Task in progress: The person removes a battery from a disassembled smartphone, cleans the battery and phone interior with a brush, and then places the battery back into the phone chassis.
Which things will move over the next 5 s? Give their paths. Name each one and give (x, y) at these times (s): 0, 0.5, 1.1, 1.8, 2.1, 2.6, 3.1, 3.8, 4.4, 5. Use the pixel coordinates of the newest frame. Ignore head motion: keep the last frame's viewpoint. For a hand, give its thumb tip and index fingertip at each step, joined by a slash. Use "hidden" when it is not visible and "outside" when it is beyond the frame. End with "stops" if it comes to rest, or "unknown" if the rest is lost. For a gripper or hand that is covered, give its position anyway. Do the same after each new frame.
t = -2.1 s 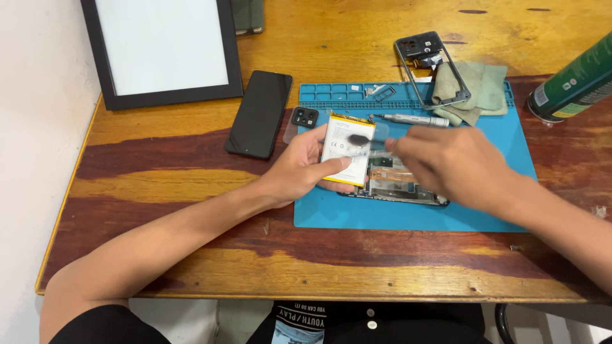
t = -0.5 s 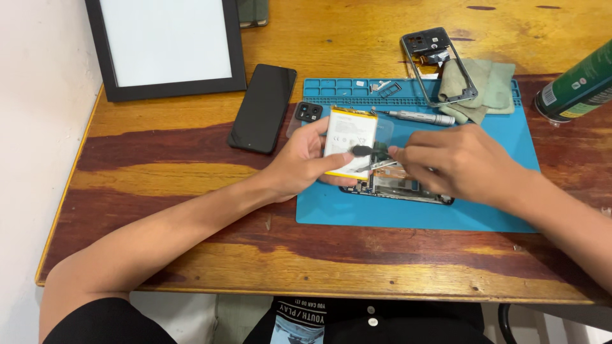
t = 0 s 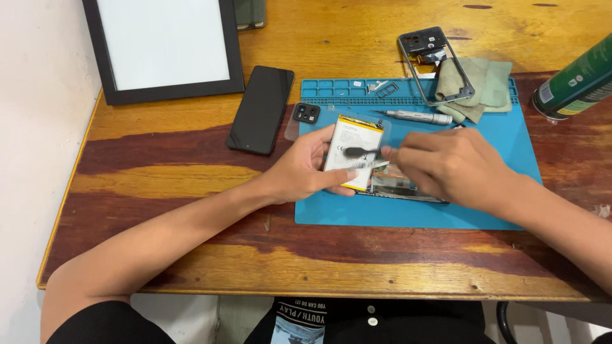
white phone battery with yellow edges: (353, 153) (355, 158) (347, 144) (302, 104) (304, 104) (315, 122) (322, 120) (316, 127) (333, 139) (335, 141)
black cleaning brush: (392, 154) (386, 157) (406, 122) (368, 205) (365, 202) (448, 102) (441, 113) (435, 114) (407, 140) (433, 100)
thin metal pry tool: (382, 164) (389, 149) (396, 130) (359, 212) (355, 210) (450, 100) (446, 111) (430, 113) (429, 105) (427, 96)
left hand: (353, 176)/(366, 136) (356, 184)/(367, 122) (350, 161)/(356, 124) (271, 78)/(311, 84) (270, 80)/(313, 83) (330, 118)/(327, 103) (327, 115)/(330, 97) (333, 119)/(320, 109) (339, 134)/(345, 109) (340, 128)/(348, 110)
right hand: (400, 164)/(388, 156) (395, 167)/(381, 153) (411, 135)/(405, 128) (407, 221)/(357, 196) (390, 214)/(355, 197) (446, 110)/(444, 99) (445, 118)/(436, 108) (441, 119)/(433, 107) (417, 153)/(372, 133) (438, 102)/(432, 91)

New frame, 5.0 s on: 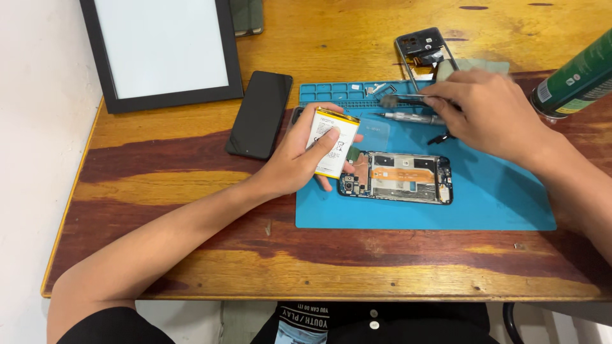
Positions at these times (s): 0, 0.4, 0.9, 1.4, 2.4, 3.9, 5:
black cleaning brush: (427, 100) (427, 114) stops
thin metal pry tool: (421, 97) (446, 76) (417, 102) (417, 102) (409, 110) (401, 117) (402, 115)
left hand: (335, 130)/(342, 112) (336, 130)/(344, 114) (336, 131)/(345, 123) stops
right hand: (432, 102)/(425, 91) (456, 66)/(440, 72) (423, 100)/(411, 100) (416, 105)/(407, 100) (412, 110)/(404, 103) (405, 117)/(398, 109) (405, 113)/(399, 109)

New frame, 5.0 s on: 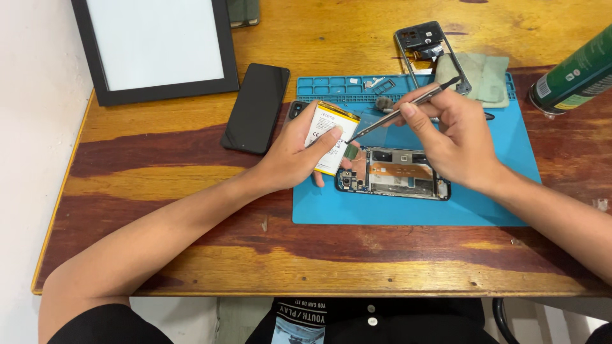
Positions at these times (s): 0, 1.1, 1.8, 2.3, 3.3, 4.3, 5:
thin metal pry tool: (403, 111) (411, 101) (417, 95) (408, 106) (400, 116) (393, 119) (397, 116)
left hand: (338, 132)/(344, 123) (343, 143)/(343, 117) (342, 142)/(344, 119) (344, 143)/(344, 120) (316, 112)/(347, 113) (315, 114)/(347, 113) (318, 117)/(345, 109)
right hand: (406, 109)/(400, 105) (411, 104)/(405, 99) (417, 98)/(411, 94) (410, 106)/(404, 101) (402, 117)/(395, 110) (396, 120)/(388, 122) (402, 115)/(396, 121)

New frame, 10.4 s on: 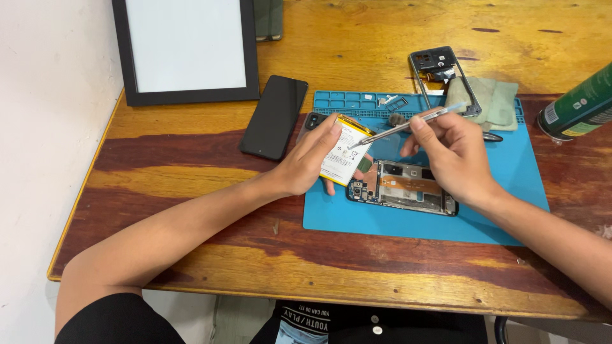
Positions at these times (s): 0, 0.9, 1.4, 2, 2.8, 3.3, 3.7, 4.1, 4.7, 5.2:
right hand: (412, 126)/(404, 135) (407, 132)/(400, 136) (409, 133)/(401, 136) (410, 135)/(403, 136) (409, 133)/(402, 137) (410, 132)/(404, 138) (410, 133)/(402, 135) (408, 135)/(403, 139) (404, 138)/(399, 138) (406, 134)/(401, 138)

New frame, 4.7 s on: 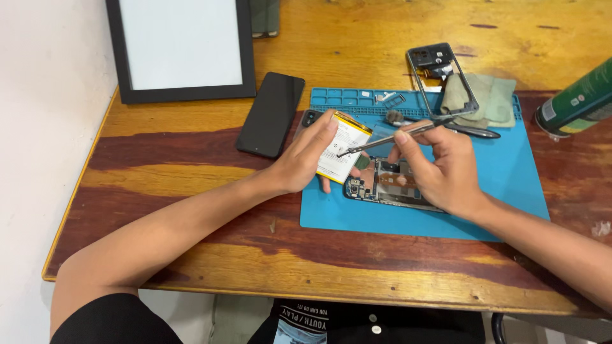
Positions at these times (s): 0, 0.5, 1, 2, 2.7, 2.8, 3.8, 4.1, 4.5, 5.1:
thin metal pry tool: (402, 135) (407, 129) (404, 130) (404, 129) (401, 131) (401, 128) (411, 121) (427, 112) (439, 79) (402, 87)
left hand: (332, 121)/(359, 124) (331, 121)/(358, 123) (331, 122)/(359, 126) (331, 122)/(356, 124) (333, 121)/(359, 124) (332, 121)/(357, 125) (335, 123)/(358, 127) (347, 139)/(339, 127) (354, 162)/(347, 129) (356, 152)/(363, 116)
right hand: (401, 137)/(396, 137) (403, 133)/(398, 137) (400, 135)/(396, 139) (405, 129)/(398, 133) (401, 133)/(395, 137) (401, 131)/(396, 138) (417, 117)/(404, 117) (435, 107)/(421, 109) (423, 83)/(427, 81) (401, 85)/(392, 88)

